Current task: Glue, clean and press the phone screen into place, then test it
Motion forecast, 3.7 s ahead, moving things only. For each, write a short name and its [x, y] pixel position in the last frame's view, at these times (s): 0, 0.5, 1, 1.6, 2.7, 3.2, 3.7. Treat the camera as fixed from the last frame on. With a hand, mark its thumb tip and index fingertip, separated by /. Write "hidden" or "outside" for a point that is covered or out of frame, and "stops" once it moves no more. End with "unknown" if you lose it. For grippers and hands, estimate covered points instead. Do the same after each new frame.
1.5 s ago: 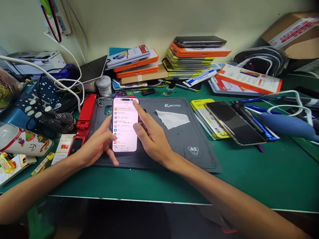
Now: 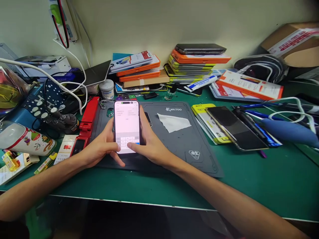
left hand: [124, 149]/[121, 112] [128, 144]/[121, 111] [124, 141]/[121, 111] [124, 138]/[123, 114] [121, 138]/[120, 111] [121, 129]/[121, 113] [120, 136]/[123, 114]
right hand: [125, 143]/[138, 102] [130, 139]/[139, 103] [131, 138]/[140, 102] [132, 133]/[145, 103] [133, 133]/[147, 102] [142, 128]/[142, 104] [143, 128]/[143, 104]

